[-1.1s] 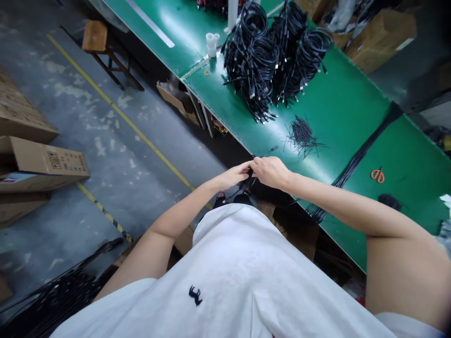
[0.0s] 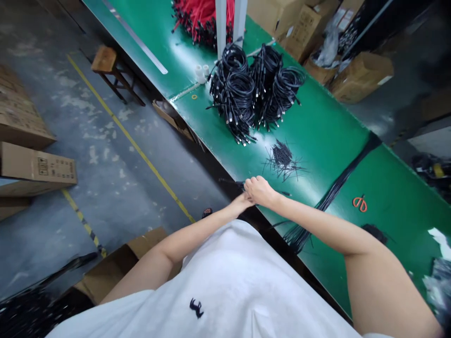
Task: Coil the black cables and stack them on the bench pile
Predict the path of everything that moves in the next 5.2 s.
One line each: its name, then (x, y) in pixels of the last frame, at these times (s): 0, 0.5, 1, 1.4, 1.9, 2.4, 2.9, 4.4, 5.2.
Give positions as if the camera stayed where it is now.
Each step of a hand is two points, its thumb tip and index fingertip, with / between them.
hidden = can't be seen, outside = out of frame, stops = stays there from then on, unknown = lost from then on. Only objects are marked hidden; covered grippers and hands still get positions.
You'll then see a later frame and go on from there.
black cable: (242, 186) (245, 166) (267, 132) (231, 58) (235, 50) hidden hidden hidden hidden
black cable: hidden hidden hidden hidden hidden hidden (341, 235) (172, 233) (221, 253)
left hand: (260, 202)/(260, 197) (257, 184)/(260, 181) (259, 142)/(265, 136) (225, 163)/(229, 162) (226, 164)/(229, 166) (238, 206)/(239, 206) (275, 255)/(270, 257) (132, 234)/(133, 235) (212, 259)/(218, 257)
right hand: (250, 189)/(249, 190) (253, 181)/(257, 189) (258, 149)/(256, 156) (241, 58)/(240, 67) (250, 112)/(246, 113) (254, 223)/(254, 225) (348, 287)/(331, 275) unknown

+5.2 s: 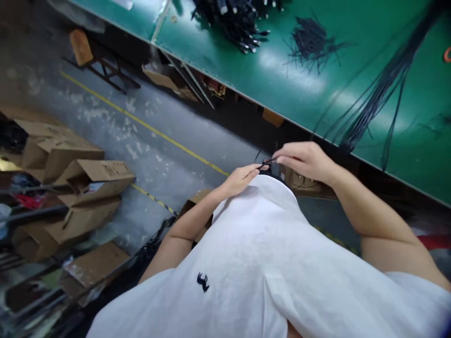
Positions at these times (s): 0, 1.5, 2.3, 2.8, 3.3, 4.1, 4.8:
black cable: (266, 162) (262, 140) (283, 153) (270, 147) (175, 124) (273, 154) (224, 139)
left hand: (259, 169)/(264, 170) (248, 130)/(253, 131) (273, 129)/(288, 144) (274, 124)/(289, 129) (113, 99)/(126, 67) (260, 141)/(261, 155) (198, 103)/(213, 94)
right hand: (273, 162)/(271, 162) (299, 165)/(296, 169) (308, 132)/(294, 139) (345, 102)/(335, 105) (322, 142)/(319, 150) (298, 112)/(282, 122) (325, 117)/(321, 121)

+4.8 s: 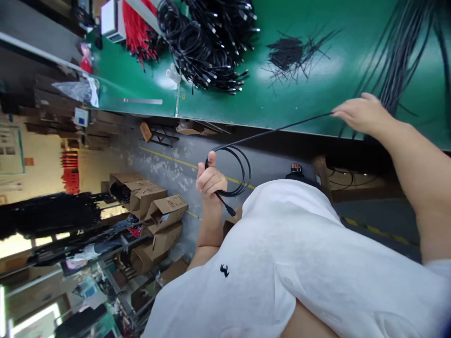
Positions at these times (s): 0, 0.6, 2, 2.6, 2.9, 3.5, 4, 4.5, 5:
black cable: (230, 171) (270, 179) (238, 174) (256, 176) (249, 175) (225, 165) (263, 192) (251, 183) (243, 191)
left hand: (199, 160)/(206, 151) (262, 177)/(268, 188) (220, 163)/(228, 154) (265, 184)/(274, 187) (219, 160)/(234, 155) (240, 165)/(247, 164) (270, 206)/(272, 211) (237, 182)/(253, 194) (237, 187)/(248, 199)
right hand: (330, 111)/(330, 115) (283, 152)/(287, 158) (338, 117)/(336, 116) (272, 164)/(278, 169) (320, 139)/(324, 146) (290, 194)/(298, 191) (267, 186)/(251, 177) (255, 186)/(251, 179) (246, 195)/(247, 186)

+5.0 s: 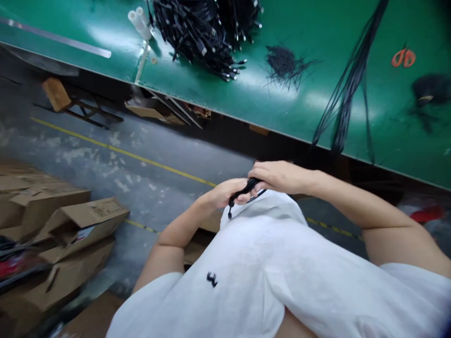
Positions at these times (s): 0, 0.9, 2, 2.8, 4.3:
black cable: (248, 187) (233, 132) (256, 108) (245, 130) (242, 133)
black twist tie: hidden (303, 89) hidden (251, 133) hidden
left hand: (248, 181)/(254, 195) (242, 132)/(239, 146) (271, 111)/(268, 134) (248, 129)/(247, 139) (256, 126)/(253, 137)
right hand: (253, 190)/(247, 182) (305, 91)/(308, 89) (257, 91)/(253, 120) (246, 134)/(249, 137) (253, 136)/(255, 136)

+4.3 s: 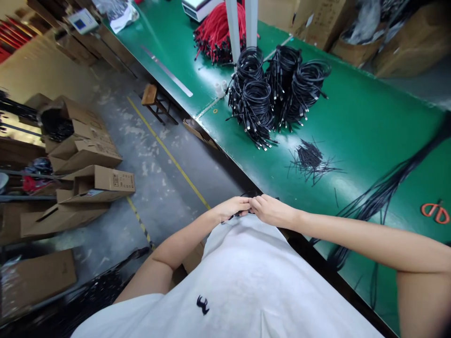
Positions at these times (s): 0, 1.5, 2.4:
black cable: (247, 202) (267, 192) (271, 167)
left hand: (258, 206)/(254, 211) (266, 182)/(267, 179) (270, 176)/(273, 173)
right hand: (254, 209)/(257, 208) (266, 179)/(266, 180) (264, 171)/(264, 174)

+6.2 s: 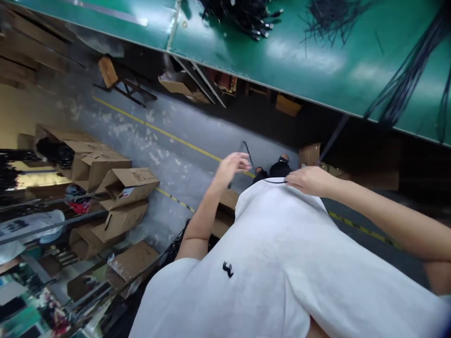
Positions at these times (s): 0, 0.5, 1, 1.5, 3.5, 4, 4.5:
black cable: (252, 166) (269, 167) (240, 136) (293, 141) (259, 104) (314, 95) (261, 108)
left hand: (239, 156)/(244, 157) (266, 155)/(270, 164) (233, 118)/(245, 117) (283, 130)/(280, 145) (237, 94)/(244, 102) (332, 99)/(318, 123) (240, 99)/(248, 94)
right hand: (291, 181)/(293, 183) (293, 136)/(290, 140) (332, 162)/(331, 168) (327, 109)/(320, 124) unknown

